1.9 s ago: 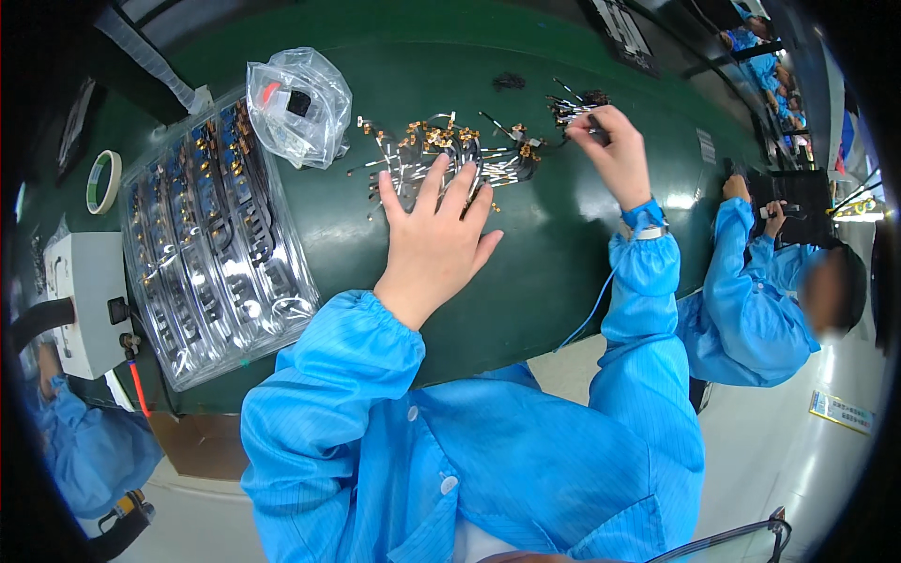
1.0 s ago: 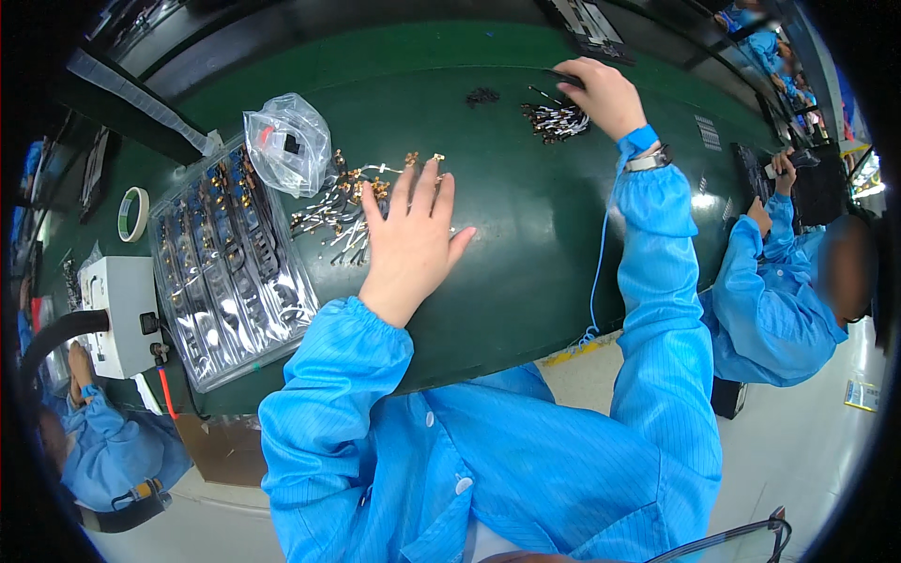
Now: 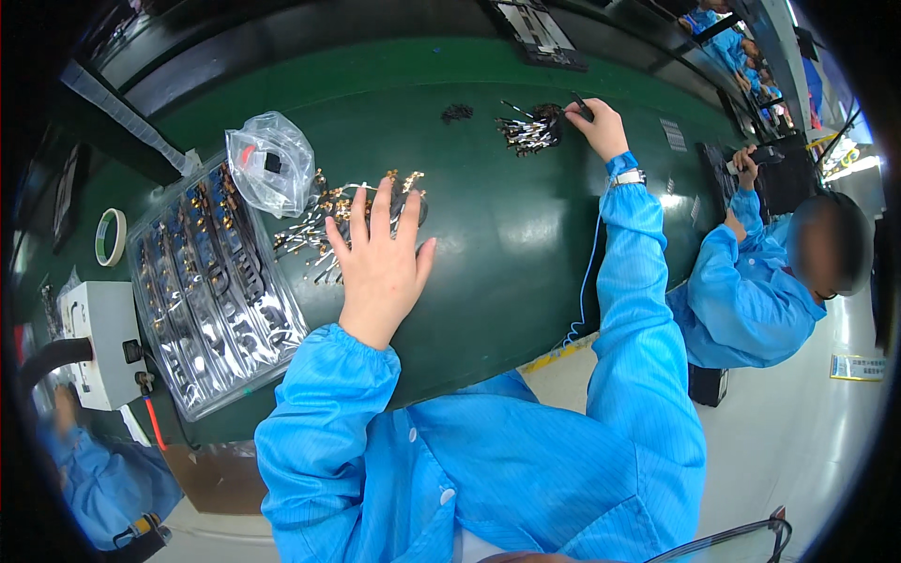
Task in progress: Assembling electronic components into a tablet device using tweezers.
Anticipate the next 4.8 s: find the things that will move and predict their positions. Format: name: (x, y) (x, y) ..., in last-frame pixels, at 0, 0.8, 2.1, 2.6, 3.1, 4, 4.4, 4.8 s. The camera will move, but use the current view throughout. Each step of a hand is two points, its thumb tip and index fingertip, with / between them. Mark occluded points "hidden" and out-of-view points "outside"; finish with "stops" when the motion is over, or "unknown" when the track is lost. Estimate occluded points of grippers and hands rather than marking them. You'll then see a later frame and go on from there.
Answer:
black tweezers: (583, 108) (596, 112) hidden (530, 221) (577, 111) (478, 108) (479, 133) (477, 196)
pile of gold-tipped flex cables: (342, 218) (342, 218) (342, 218) (342, 218) (342, 218) (366, 205) stops
thin black flex cable: hidden (566, 98) (449, 242) (466, 243) (544, 112) hidden hidden hidden
left hand: (422, 242)/(414, 194) (425, 244)/(415, 196) (429, 229)/(440, 216) (433, 268)/(447, 257) (447, 261)/(469, 245) (399, 228)/(363, 175) (432, 261)/(421, 220) (447, 269)/(435, 229)
right hand: (566, 116)/(572, 104) (585, 111)/(587, 105) (502, 261)/(479, 252) (475, 231)/(472, 240) (559, 116)/(562, 107) (473, 114)/(477, 106) (477, 141)/(476, 124) (475, 198)/(463, 182)

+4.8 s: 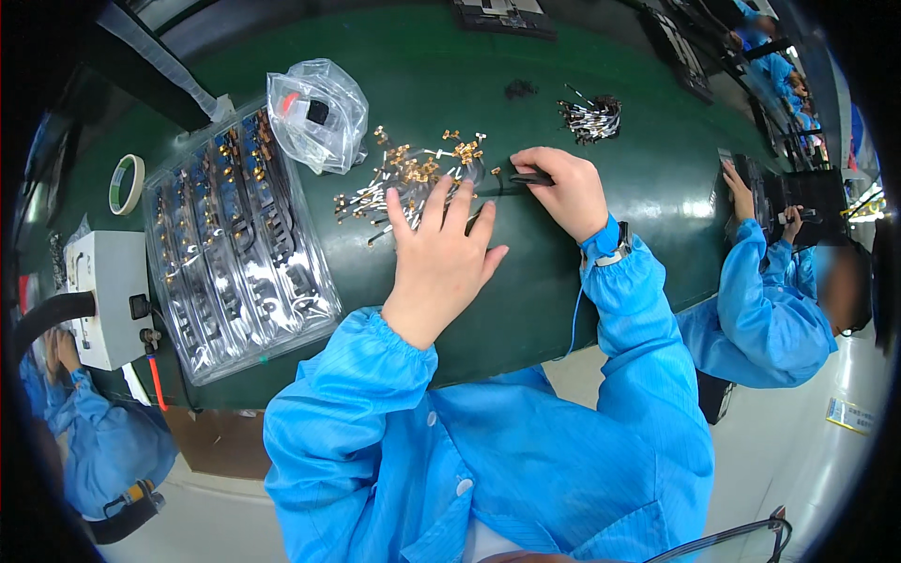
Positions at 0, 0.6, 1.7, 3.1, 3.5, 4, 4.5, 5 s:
black tweezers: (531, 179) (552, 177) (547, 173) (535, 202) (586, 152) (609, 91) (514, 97) (552, 167)
thin black flex cable: hidden hidden (485, 217) (485, 215) (532, 185) hidden hidden hidden
left hand: (492, 249)/(486, 206) (499, 254)/(493, 213) (489, 246)/(504, 216) (492, 247)/(500, 216) (488, 239)/(493, 212) (469, 229)/(467, 216) (467, 228)/(466, 210) (482, 242)/(483, 208)
right hand: (528, 180)/(518, 162) (540, 185)/(535, 165) (533, 177)/(528, 163) (513, 202)/(503, 185) (571, 153)/(568, 144) (596, 89)/(596, 79) (520, 103)/(521, 94) (535, 172)/(538, 159)

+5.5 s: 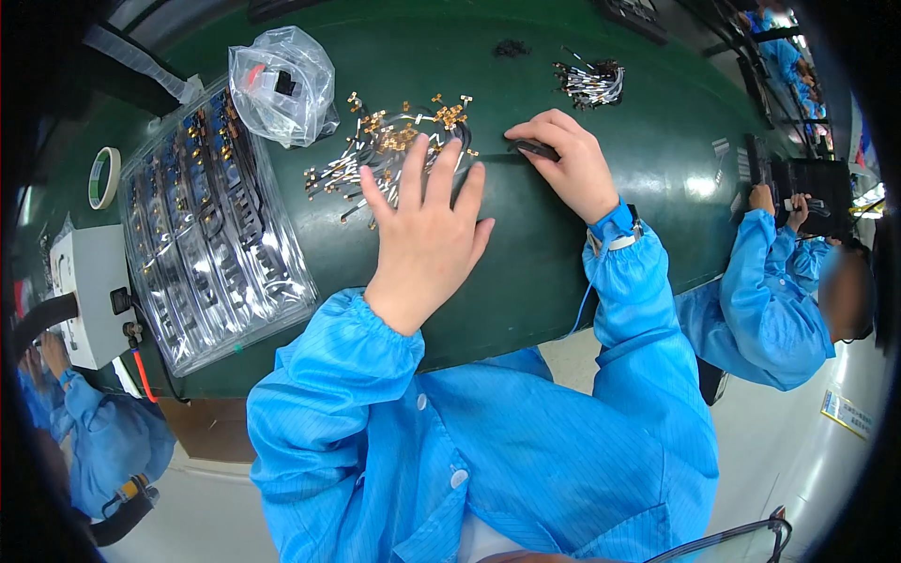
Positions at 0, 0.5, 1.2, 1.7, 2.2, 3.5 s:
black tweezers: (535, 148) (531, 152) (511, 156) (507, 173) (547, 154) (630, 85)
right hand: (522, 150)/(519, 137) (522, 161)/(517, 140) (500, 162)/(495, 146) (496, 168)/(494, 152) (517, 160)/(510, 137) (625, 85)/(626, 71)

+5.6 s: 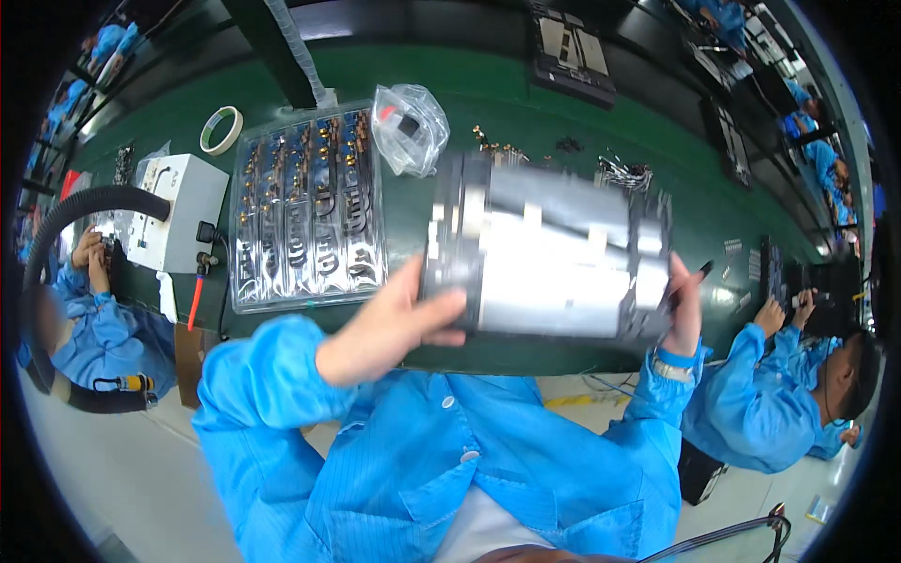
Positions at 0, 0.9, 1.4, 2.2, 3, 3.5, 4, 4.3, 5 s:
black tweezers: (697, 277) (565, 236) (455, 136) (482, 128) (503, 309) (464, 370) (219, 317) (172, 349) (260, 382)
open tablet chassis: (549, 253) (504, 309) stops
tiny black round part: hidden hidden hidden hidden (401, 288) (381, 329) hidden hidden hidden
left hand: (464, 288)/(462, 254) (424, 202)/(410, 152) (442, 201)/(433, 163) (421, 181)/(417, 149) (363, 229)/(430, 181) (328, 274)/(393, 214) (184, 319)/(187, 284) (164, 353)/(161, 334) (217, 368)/(200, 362)
right hand: (681, 273)/(655, 250) (546, 210)/(507, 213) (440, 143)/(439, 129) (452, 134)/(449, 120) (461, 323)/(451, 283) (420, 366)/(404, 338) (207, 358)/(206, 348) (172, 368)/(178, 362) (242, 409)/(236, 395)

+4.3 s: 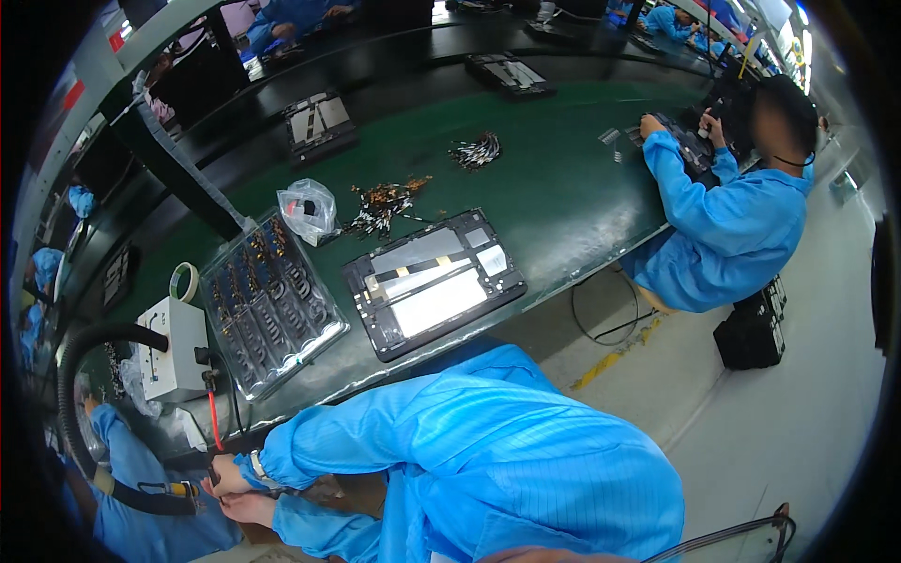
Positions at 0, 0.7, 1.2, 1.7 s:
black tweezers: (214, 476) (273, 418) (463, 183) (456, 217)
left hand: (211, 486)/(203, 474) (239, 427)/(222, 421) (384, 235)/(389, 217) (408, 253)/(410, 232)
right hand: (221, 492)/(224, 486) (266, 446)/(258, 437) (439, 200)/(430, 193) (441, 232)/(433, 226)

